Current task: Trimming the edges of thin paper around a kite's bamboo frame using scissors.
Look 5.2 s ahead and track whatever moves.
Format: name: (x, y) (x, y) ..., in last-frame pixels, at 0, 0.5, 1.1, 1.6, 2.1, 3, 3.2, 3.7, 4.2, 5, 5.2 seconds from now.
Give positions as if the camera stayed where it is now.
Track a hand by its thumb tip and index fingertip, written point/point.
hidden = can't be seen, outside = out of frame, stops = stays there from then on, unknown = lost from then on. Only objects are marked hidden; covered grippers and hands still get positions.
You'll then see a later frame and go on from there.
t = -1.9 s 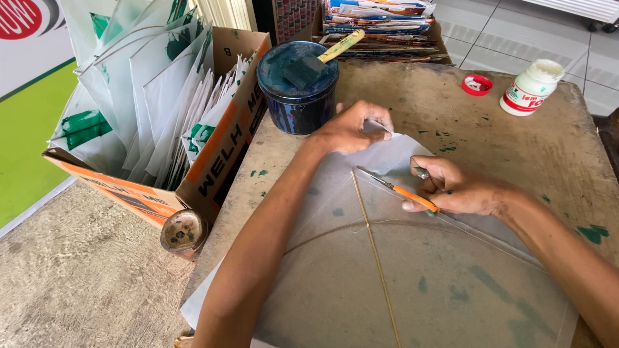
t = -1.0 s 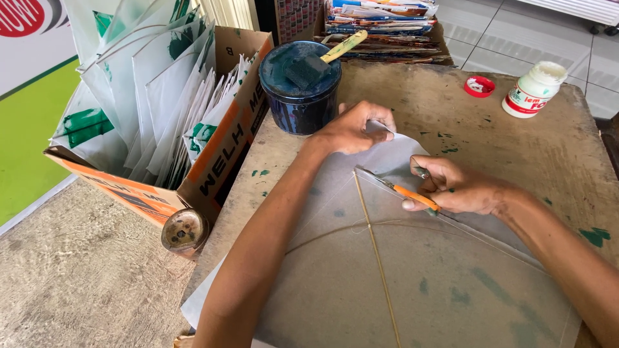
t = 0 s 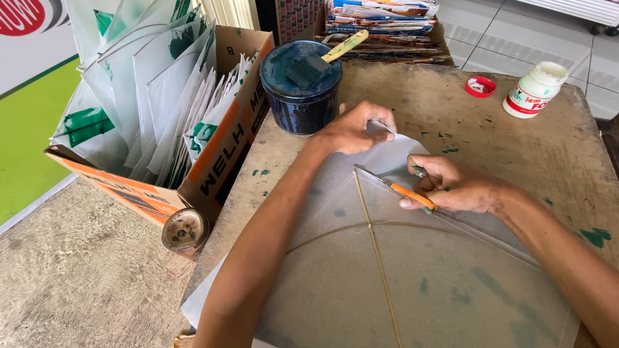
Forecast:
orange-handled scissors: (397, 188) (393, 187) (389, 183) (388, 183) (385, 181) (379, 178) (376, 176) (372, 174) (370, 173) (365, 171) (364, 170)
strip of thin white paper: (409, 149) (408, 148) (407, 147) (406, 145) (407, 144) (406, 141) (406, 140) (409, 137) (414, 139) (439, 145) (442, 146)
left hand: (392, 138)/(398, 138) (391, 138)/(398, 135) (393, 138)/(398, 135) (393, 138)/(397, 135) (391, 137)/(397, 134) (393, 135)/(397, 132) (394, 135)/(397, 132) (394, 132)/(399, 128) (393, 130)/(399, 126) (390, 121)/(396, 118) (390, 119)/(397, 115)
right hand: (401, 205)/(412, 181) (398, 204)/(410, 179) (395, 200)/(407, 178) (392, 200)/(407, 177) (391, 196)/(404, 176) (381, 192)/(397, 171) (379, 188)/(394, 170) (374, 188)/(392, 169) (372, 185)/(390, 166) (366, 185)/(386, 163) (365, 184)/(385, 161)

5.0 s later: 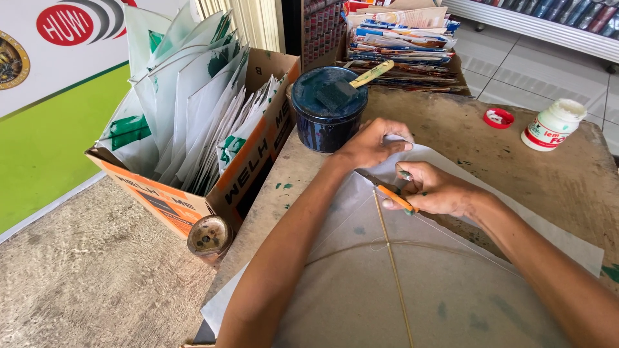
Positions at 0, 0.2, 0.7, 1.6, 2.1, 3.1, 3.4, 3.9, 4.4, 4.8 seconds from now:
orange-handled scissors: (385, 191) (385, 190) (401, 191) (565, 188) outside outside outside outside outside outside
strip of thin white paper: (459, 172) (462, 172) (480, 161) (594, 185) (592, 199) outside outside outside outside outside
left hand: (412, 146)/(418, 143) (413, 143)/(419, 141) (404, 129)/(414, 125) (525, 162)/(528, 157) (608, 199)/(600, 181) outside outside outside outside outside
right hand: (386, 205)/(406, 185) (385, 204)/(406, 184) (400, 207)/(423, 181) (573, 190)/(548, 200) outside/(615, 212) outside outside outside outside outside

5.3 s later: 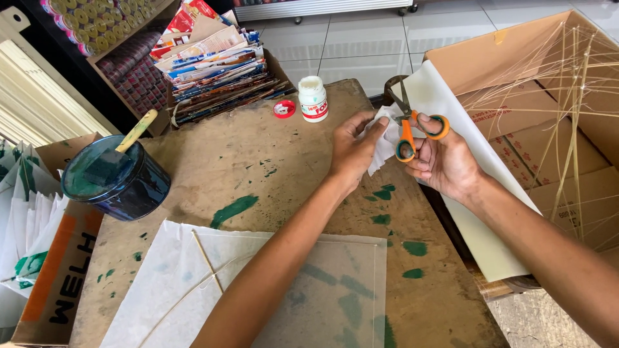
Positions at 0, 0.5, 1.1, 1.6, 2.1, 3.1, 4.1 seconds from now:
orange-handled scissors: (409, 121) (409, 125) (419, 120) (413, 122) (424, 118) stops
strip of thin white paper: (386, 137) (390, 136) (394, 133) (391, 135) (406, 141) (397, 121) (405, 118)
left hand: (386, 117)/(385, 113) (383, 121)/(385, 124) (383, 117)/(388, 122) (384, 118)/(385, 110) (403, 133)/(414, 110) (382, 114)/(374, 111) (400, 118)/(385, 115)
right hand: (422, 115)/(404, 122) (415, 119)/(404, 129) (422, 113)/(414, 124) (418, 116)/(407, 121) (409, 127)/(426, 117) (439, 111)/(412, 120) (435, 110)/(413, 120)

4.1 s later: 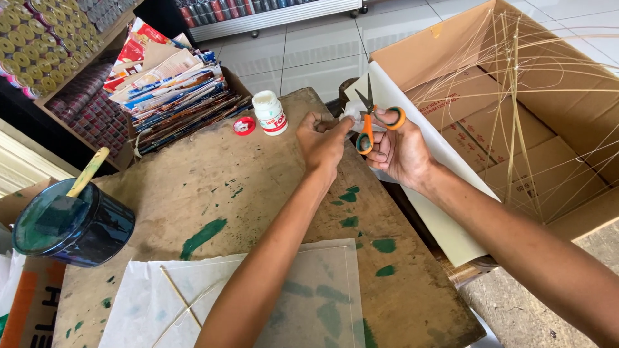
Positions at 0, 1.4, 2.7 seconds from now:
orange-handled scissors: (370, 116) (376, 124) (377, 132)
strip of thin white paper: (354, 121) (358, 136) (367, 148)
left hand: (350, 120)/(336, 120) (354, 128)/(342, 134) (356, 147)/(356, 150)
right hand: (377, 110)/(362, 121) (370, 114)/(367, 131) (366, 132)/(368, 138)

